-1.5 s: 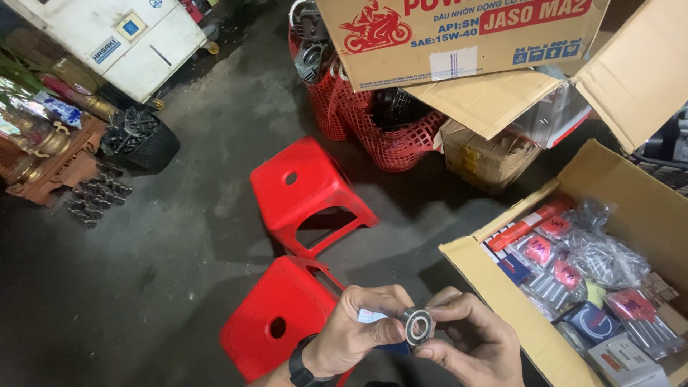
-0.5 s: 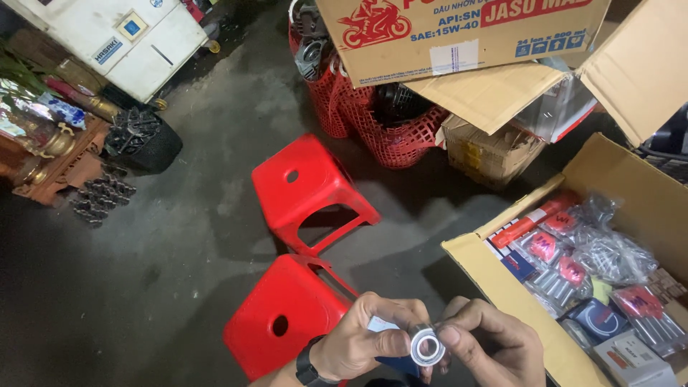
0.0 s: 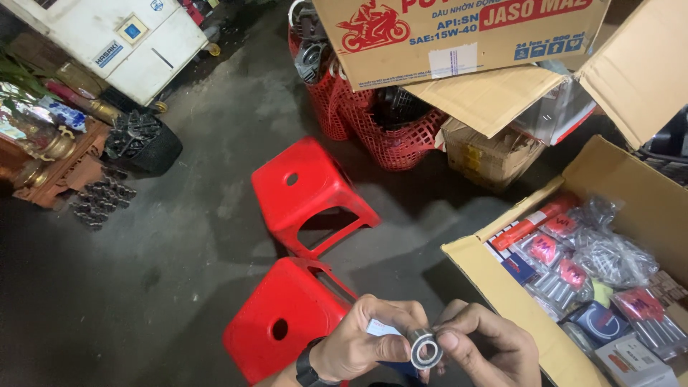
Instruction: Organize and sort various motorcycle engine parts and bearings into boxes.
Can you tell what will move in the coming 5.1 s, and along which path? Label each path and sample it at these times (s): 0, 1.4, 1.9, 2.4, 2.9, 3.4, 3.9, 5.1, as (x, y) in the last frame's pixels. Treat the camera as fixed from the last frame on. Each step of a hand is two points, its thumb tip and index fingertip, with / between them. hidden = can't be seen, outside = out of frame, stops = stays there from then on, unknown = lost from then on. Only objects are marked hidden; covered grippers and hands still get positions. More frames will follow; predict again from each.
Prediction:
steel ball bearing: (426, 350) outside hidden hidden hidden hidden hidden hidden
small blue bearing box with ring logo: (389, 342) (431, 305) (493, 314) (469, 269) (479, 275) (480, 276) (497, 263) (448, 249)
white parts box with orange label: (632, 363) (632, 363) (632, 363) (632, 363) (578, 331) outside (654, 386) (654, 386)
larger blue bearing box with ring logo: (597, 322) (597, 322) (597, 322) (597, 322) (597, 322) (597, 322) (559, 278) (558, 307)
left hand: (404, 346)/(424, 349) (438, 311)/(452, 291) (492, 314)/(501, 308) (479, 284)/(477, 249) (488, 287)/(484, 249) (488, 290)/(483, 258) (498, 278)/(493, 247) (447, 254)/(434, 233)
right hand: (445, 338)/(439, 344) outside outside outside (565, 359)/(593, 320) outside (550, 300)/(563, 281) (558, 317)/(579, 303)

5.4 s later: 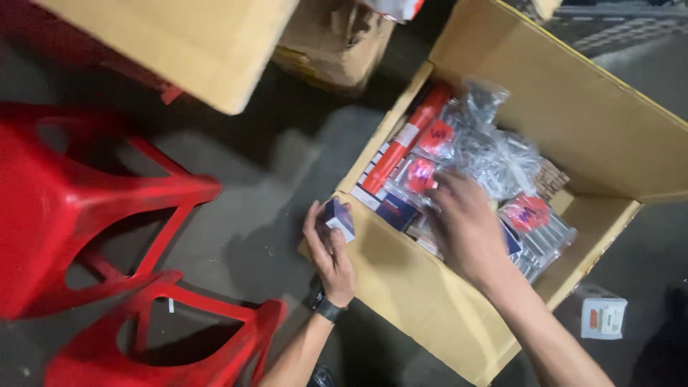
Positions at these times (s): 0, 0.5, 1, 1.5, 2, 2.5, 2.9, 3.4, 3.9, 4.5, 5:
small blue bearing box with ring logo: (339, 219) (326, 219) (332, 220) (338, 217) (326, 224) (322, 222) (323, 219) (325, 224) (329, 223) (318, 238) (379, 207)
long red tube with white label: (406, 138) (406, 138) (399, 125) (463, 75) (376, 163) stops
flat dark blue box with red lettering: (396, 211) (396, 211) (396, 211) (396, 211) (396, 211) (396, 211) (396, 211) (396, 211) (396, 211) (415, 207) (440, 201)
large clear bag of metal parts: (498, 163) (498, 163) (498, 163) (498, 163) (498, 163) (498, 163) (501, 149) (506, 152) (513, 155) stops
small clear bag of dark parts: (483, 103) (483, 103) (483, 103) (483, 103) (483, 103) (483, 103) (483, 103) (486, 95) (512, 106) stops
left hand: (336, 229)/(315, 204) (324, 228)/(307, 201) (329, 230)/(315, 203) (336, 227)/(319, 199) (323, 233)/(308, 208) (317, 231)/(304, 204) (317, 226)/(304, 200) (317, 229)/(304, 205) (322, 229)/(309, 206) (311, 250)/(292, 216) (406, 214)/(399, 187)
right hand: (428, 214)/(429, 186) (397, 197)/(404, 178) (382, 186)/(360, 170) (492, 87)/(504, 57) (366, 232)/(344, 209) (434, 149)/(439, 126) (448, 193)/(452, 167) (455, 158)/(457, 137) (439, 159)/(424, 143) (404, 201)/(402, 190) (441, 229)/(438, 188)

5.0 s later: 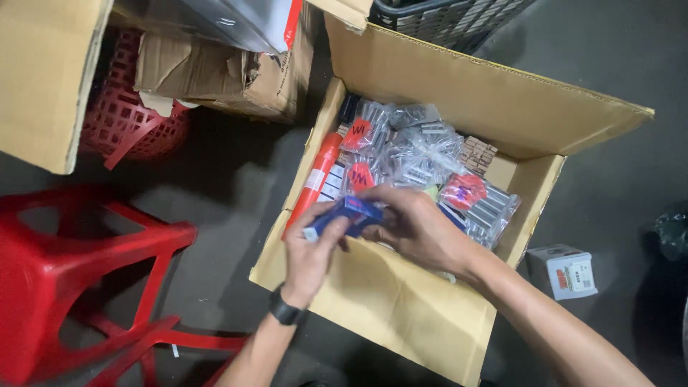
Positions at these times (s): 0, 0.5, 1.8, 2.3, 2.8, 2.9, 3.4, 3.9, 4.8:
small blue bearing box with ring logo: (321, 225) (318, 224) (308, 242) (315, 248) (369, 265) (394, 280) (474, 350) (545, 354) outside
flat dark blue box with red lettering: (360, 212) (347, 205) (334, 229) (349, 235) (570, 293) (534, 309) (532, 342) stops
left hand: (346, 227)/(339, 204) (341, 216)/(330, 205) (322, 232)/(321, 223) (337, 240)/(336, 230) (385, 278)/(371, 229) (417, 297)/(389, 237) (482, 384)/(506, 332) (439, 346)/(443, 298) (377, 306)/(381, 269)
right hand: (366, 236)/(358, 200) (374, 227)/(368, 207) (414, 248)/(395, 200) (378, 261)/(374, 216) (584, 302)/(586, 290) (553, 318)/(552, 310) (500, 346)/(484, 325) (557, 360)/(558, 357) outside

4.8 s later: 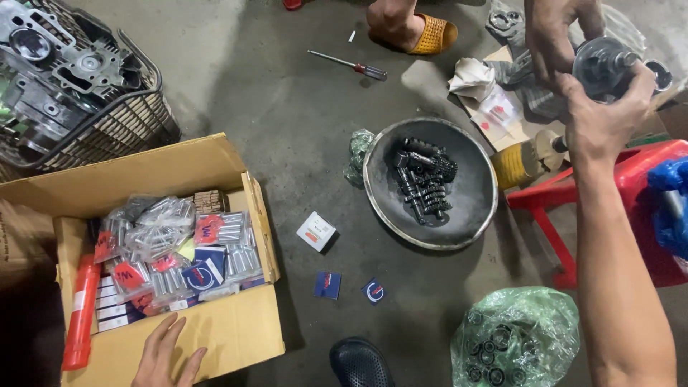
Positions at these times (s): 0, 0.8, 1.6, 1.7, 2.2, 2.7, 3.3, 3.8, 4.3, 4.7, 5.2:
metal camshaft with flange and bearing: (605, 69) (538, 158) (265, 350) (260, 362) outside outside outside outside outside outside outside
left hand: (202, 349)/(179, 320) (204, 355)/(184, 323) (252, 386)/(218, 331) outside/(219, 348) outside/(211, 380) outside outside outside outside outside outside
right hand: (568, 95)/(613, 67) (524, 177)/(541, 159) outside/(267, 298) outside/(265, 305) outside/(249, 350) outside/(262, 346) outside/(245, 354) outside/(212, 376) outside/(227, 378) outside/(254, 385) outside

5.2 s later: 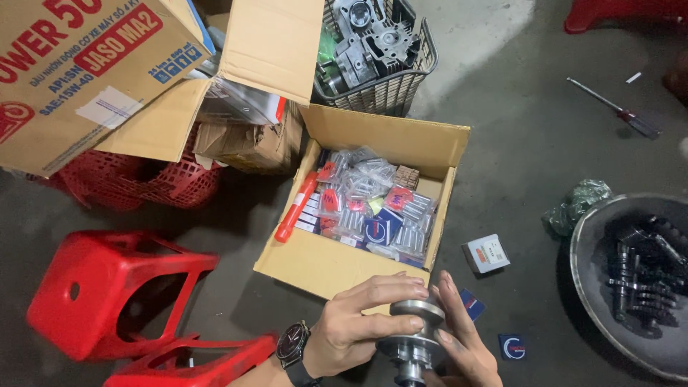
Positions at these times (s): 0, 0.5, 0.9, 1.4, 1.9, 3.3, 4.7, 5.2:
metal camshaft with flange and bearing: (413, 342) (414, 337) (413, 335) (428, 321) (430, 319) (423, 300) hidden hidden
left hand: (403, 331)/(421, 323) (390, 325)/(418, 313) (398, 329)/(417, 310) (401, 319)/(418, 283) (397, 319)/(414, 288) (396, 308)/(405, 281) (332, 256)/(331, 241) (349, 262)/(339, 233)
right hand: (416, 366)/(437, 333) (419, 360)/(439, 320) (419, 354)/(437, 314) (424, 346)/(438, 288) (426, 333)/(435, 287) (419, 341)/(428, 265) unknown

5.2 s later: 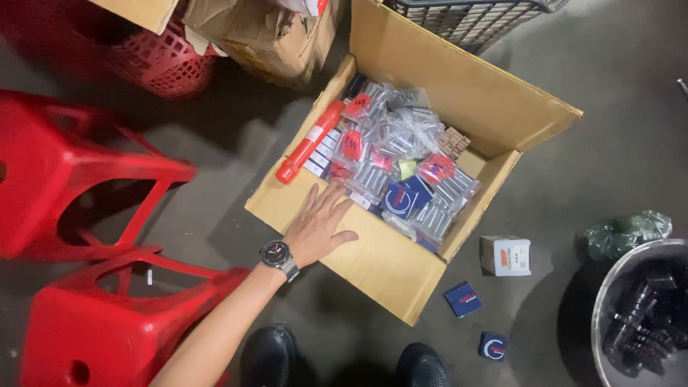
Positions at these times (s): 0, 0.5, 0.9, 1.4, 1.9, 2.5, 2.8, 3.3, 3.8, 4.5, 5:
larger blue bearing box with ring logo: (399, 199) (399, 199) (399, 196) (386, 208) (365, 188) (369, 191) (367, 190) (371, 194) (375, 198) (367, 191) (397, 150)
bag of steel pins with red label: (446, 175) (446, 175) (439, 169) (500, 171) (461, 156) (459, 146) stops
large clear bag of metal parts: (409, 133) (409, 133) (409, 133) (409, 133) (409, 133) (390, 129) (424, 173) stops
bag of steel pins with pink-red label: (375, 171) (375, 171) (375, 171) (375, 171) (375, 171) (375, 171) (375, 171) (382, 165) (389, 159) (411, 119) (411, 119)
left hand: (355, 237)/(350, 199) (349, 233)/(345, 196) (389, 220)/(394, 185) (390, 218)/(392, 201) (366, 188)/(362, 174) (366, 187)/(366, 171) (351, 177)/(352, 165) (306, 143)/(300, 108) stops

